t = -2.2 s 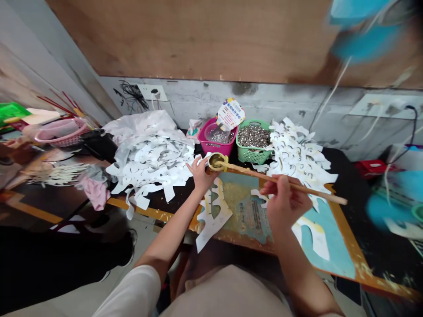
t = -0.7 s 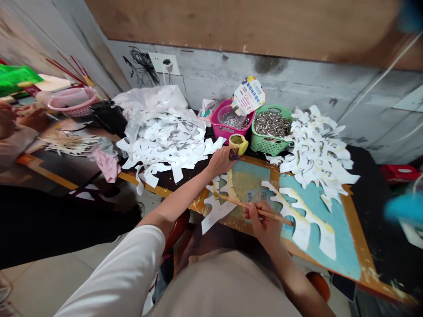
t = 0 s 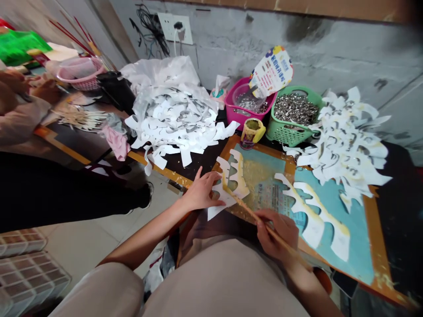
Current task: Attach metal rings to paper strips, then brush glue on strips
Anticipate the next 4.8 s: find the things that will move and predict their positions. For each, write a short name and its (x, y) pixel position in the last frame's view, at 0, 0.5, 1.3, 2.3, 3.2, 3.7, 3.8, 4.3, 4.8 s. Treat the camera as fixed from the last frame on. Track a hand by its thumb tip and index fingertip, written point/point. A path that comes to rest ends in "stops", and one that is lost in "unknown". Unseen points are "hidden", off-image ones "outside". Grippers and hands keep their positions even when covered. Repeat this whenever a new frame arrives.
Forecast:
long wooden glue brush: (264, 225) (271, 216) (284, 207) (288, 198) (297, 206) (290, 206) (287, 203) (288, 209) (281, 209)
white notched paper strip: (224, 180) (223, 182) (223, 181) (225, 182) (226, 181) (226, 181) (226, 181) (224, 181) (216, 184)
left hand: (223, 201)/(223, 176) (224, 213)/(223, 177) (218, 211)/(221, 204) (219, 212)/(222, 202) (219, 212)/(222, 201) (219, 212)/(221, 202) (219, 212)/(221, 202) (210, 208)/(215, 206) (205, 210)/(206, 211)
right hand: (261, 224)/(255, 218) (260, 209)/(261, 215) (268, 205)/(268, 206) (275, 198)/(273, 200) (282, 201)/(282, 204) (274, 203)/(273, 207) (273, 200)/(272, 203) (275, 206)/(272, 208) (269, 205)/(266, 204)

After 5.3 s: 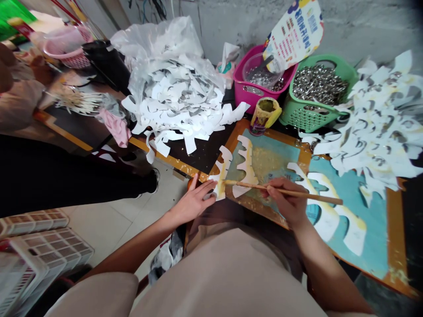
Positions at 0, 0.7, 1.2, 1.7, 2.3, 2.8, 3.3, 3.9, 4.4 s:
long wooden glue brush: (281, 191) (284, 205) (305, 206) (285, 196) (280, 196) (283, 179) (292, 199) (294, 181) (277, 189)
left hand: (209, 199)/(214, 199) (211, 199)/(212, 200) (210, 199)/(211, 201) (210, 200)/(212, 201) (210, 200)/(211, 202) (210, 200)/(212, 202) (204, 192)/(210, 190) (208, 198)/(212, 199) (206, 197)/(212, 197)
right hand: (268, 188)/(265, 190) (272, 201)/(269, 204) (287, 202)/(285, 203) (272, 192)/(269, 192) (271, 196)/(268, 195) (277, 180)/(277, 175) (285, 196)/(285, 196) (303, 186)/(297, 183) (268, 187)/(273, 188)

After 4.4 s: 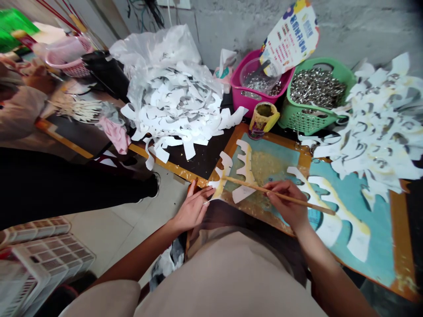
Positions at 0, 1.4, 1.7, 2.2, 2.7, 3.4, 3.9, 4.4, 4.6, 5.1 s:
long wooden glue brush: (278, 195) (268, 185) (283, 174) (294, 91) (286, 77) (275, 87) (298, 115) (331, 155) (314, 172) (281, 176)
white notched paper strip: (221, 179) (222, 186) (223, 186) (223, 190) (221, 192) (221, 192) (221, 192) (221, 192) (221, 192) (223, 186)
left hand: (206, 204)/(212, 203) (215, 168)/(224, 158) (217, 168)/(223, 158) (221, 164)/(226, 154) (268, 138)/(258, 115) (267, 135)/(255, 121) (264, 135)/(255, 119) (231, 141)/(230, 129) (207, 151)/(212, 144) (216, 172)/(223, 166)
right hand: (268, 193)/(274, 194) (262, 183)/(261, 182) (273, 165)/(274, 165) (282, 89)/(290, 99) (273, 77)/(281, 95) (260, 95)/(271, 109) unknown

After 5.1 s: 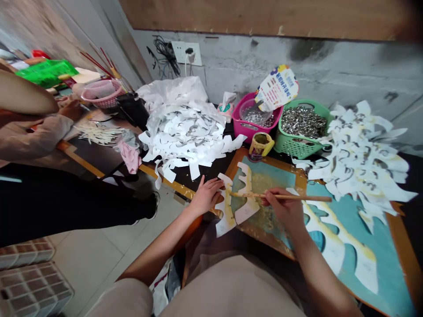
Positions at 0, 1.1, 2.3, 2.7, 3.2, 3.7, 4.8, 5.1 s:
long wooden glue brush: (280, 196) (284, 189) (278, 190) (279, 192) (278, 189) (281, 190) (278, 209) (271, 211)
left hand: (220, 192)/(226, 186) (218, 192)/(225, 188) (219, 192)/(225, 187) (222, 201)/(227, 187) stops
right hand: (266, 192)/(265, 196) (267, 185)/(265, 187) (266, 188)/(264, 193) (265, 189)/(264, 195) (266, 187)/(265, 191) (265, 188)/(263, 194) (264, 206)/(260, 206) (258, 205)/(251, 203)

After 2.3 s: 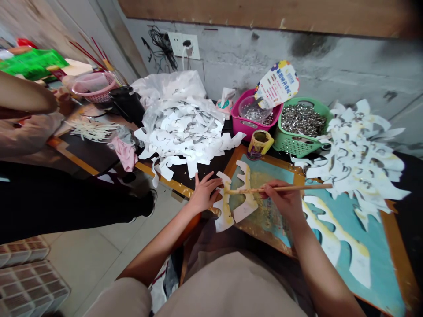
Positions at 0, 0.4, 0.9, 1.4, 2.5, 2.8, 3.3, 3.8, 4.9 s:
long wooden glue brush: (278, 189) (278, 191) (278, 188) (280, 190) (277, 208) (270, 210) (279, 217) (268, 218) (258, 216)
left hand: (217, 190)/(223, 186) (220, 199)/(225, 186) stops
right hand: (265, 187)/(263, 192) (264, 188)/(263, 194) (266, 186)/(264, 190) (264, 187)/(262, 193) (263, 205)/(259, 205) (257, 204)/(250, 202) (267, 212)/(262, 206) (260, 215)/(249, 210) (251, 213)/(242, 209)

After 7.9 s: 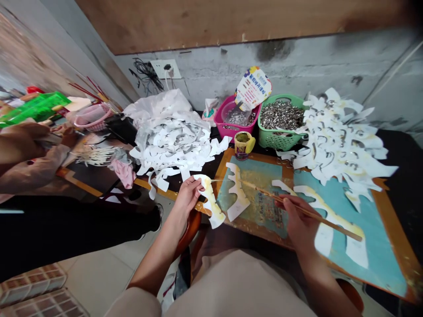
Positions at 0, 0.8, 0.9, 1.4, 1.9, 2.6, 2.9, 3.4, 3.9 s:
long wooden glue brush: (294, 207) (277, 223) (294, 220) (292, 173) (248, 151) (255, 135) stops
white notched paper strip: (211, 201) (212, 202) (214, 202) (207, 191) (205, 189) (207, 185) (208, 191) stops
white notched paper strip: (320, 225) (320, 225) (320, 225) (320, 225) (320, 225) (320, 225) (320, 225) (323, 207) (294, 183)
white notched paper strip: (334, 217) (334, 217) (334, 217) (334, 217) (334, 217) (334, 217) (334, 217) (334, 212) (323, 208)
left hand: (204, 180)/(198, 182) (215, 219)/(214, 228) (215, 218)/(213, 228) (192, 210)/(188, 206) (203, 209)/(197, 203) (217, 207)/(212, 200) (231, 206)/(229, 200) (285, 181)/(279, 182) (252, 166)/(248, 164)
right hand: (285, 200)/(284, 197) (264, 218)/(262, 218) (272, 211)/(271, 210) (294, 167)/(285, 158) (246, 157)/(246, 154) (268, 126)/(266, 135) (308, 151)/(300, 154) (365, 233)/(355, 229) (355, 239)/(354, 232)

